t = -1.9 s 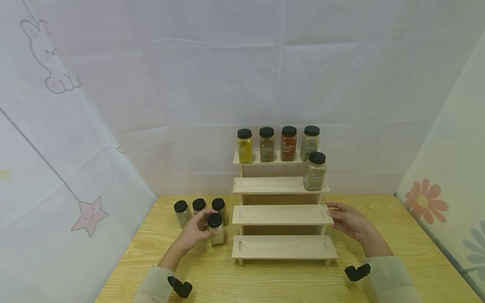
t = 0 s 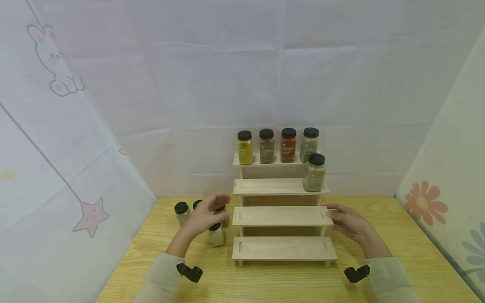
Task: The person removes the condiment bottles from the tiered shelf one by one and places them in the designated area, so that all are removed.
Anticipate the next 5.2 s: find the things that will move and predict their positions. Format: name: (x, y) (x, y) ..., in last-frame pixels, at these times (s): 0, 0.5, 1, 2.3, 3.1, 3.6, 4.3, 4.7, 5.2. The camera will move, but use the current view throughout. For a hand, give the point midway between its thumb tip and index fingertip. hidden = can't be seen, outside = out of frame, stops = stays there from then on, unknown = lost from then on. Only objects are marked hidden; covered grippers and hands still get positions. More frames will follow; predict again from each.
black-lidded jar of beige spice: (314, 173) (314, 173) (314, 173) (314, 173) (314, 173) (316, 173) (295, 179) (275, 187) (253, 196)
left hand: (224, 205) (251, 188) (272, 175) (304, 164) (312, 163) (313, 165) (292, 171) (272, 179) (250, 188)

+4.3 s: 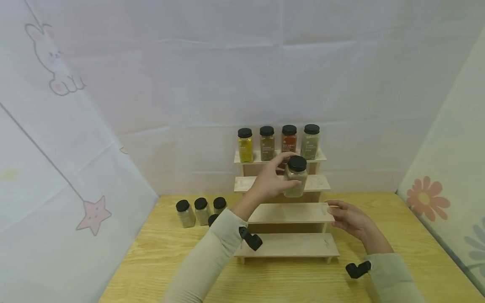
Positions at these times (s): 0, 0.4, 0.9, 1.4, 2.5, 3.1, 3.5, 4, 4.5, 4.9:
black-lidded jar of beige spice: (296, 177) (276, 185) (254, 194) (230, 196) (198, 210) (194, 216) (195, 220) (195, 225) (196, 228) (197, 229)
left hand: (293, 168) (272, 177) (251, 186) (226, 189) (191, 202) (187, 209) (189, 213) (191, 218) (192, 221) (193, 223)

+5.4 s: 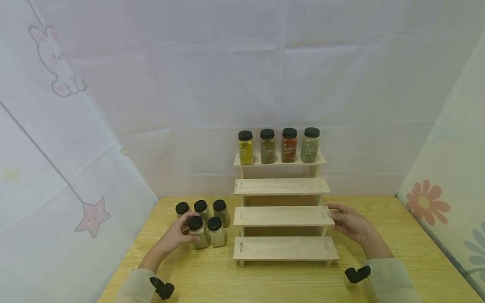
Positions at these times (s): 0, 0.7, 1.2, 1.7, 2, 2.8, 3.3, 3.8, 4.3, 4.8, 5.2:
black-lidded jar of yellow spice: (246, 147) (246, 147) (246, 147) (246, 147) (246, 147) (246, 148) (246, 148) (242, 147) (226, 160) (202, 176) (189, 190)
left hand: (193, 226) (202, 200) (218, 170) (226, 150) (230, 144) (238, 140) (241, 140) (237, 140) (222, 153) (198, 169) (183, 183)

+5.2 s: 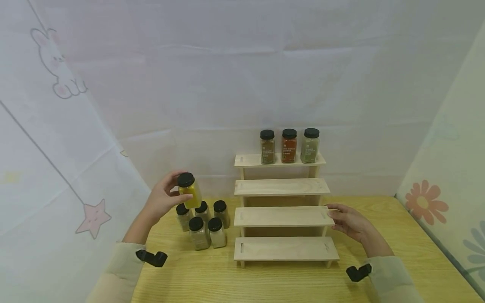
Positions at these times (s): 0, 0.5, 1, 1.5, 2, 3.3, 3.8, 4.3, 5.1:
black-lidded jar of yellow spice: (189, 191) (177, 208) (171, 221) (169, 228) (172, 231) (175, 237) (177, 233) stops
left hand: (184, 184) (170, 201) (166, 215) (164, 222) (165, 226) (169, 231) (180, 204) (210, 172) (243, 148)

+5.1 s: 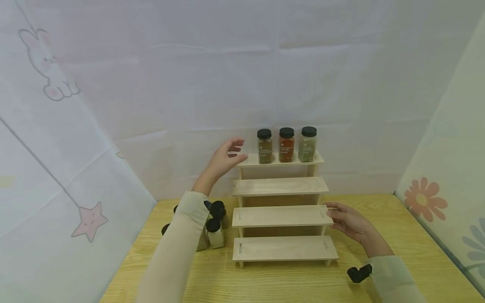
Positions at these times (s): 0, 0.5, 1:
left hand: (240, 147) (253, 140) (258, 138)

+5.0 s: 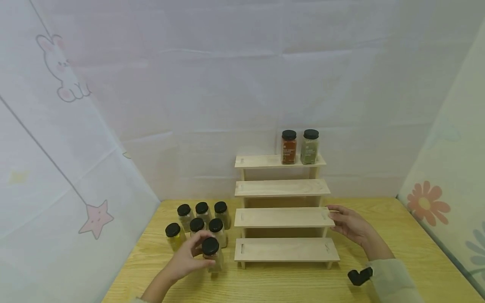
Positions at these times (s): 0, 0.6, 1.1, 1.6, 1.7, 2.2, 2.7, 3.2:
left hand: (208, 249) (210, 253) (212, 256) (213, 241) (217, 233) (244, 188) (261, 157) (271, 141)

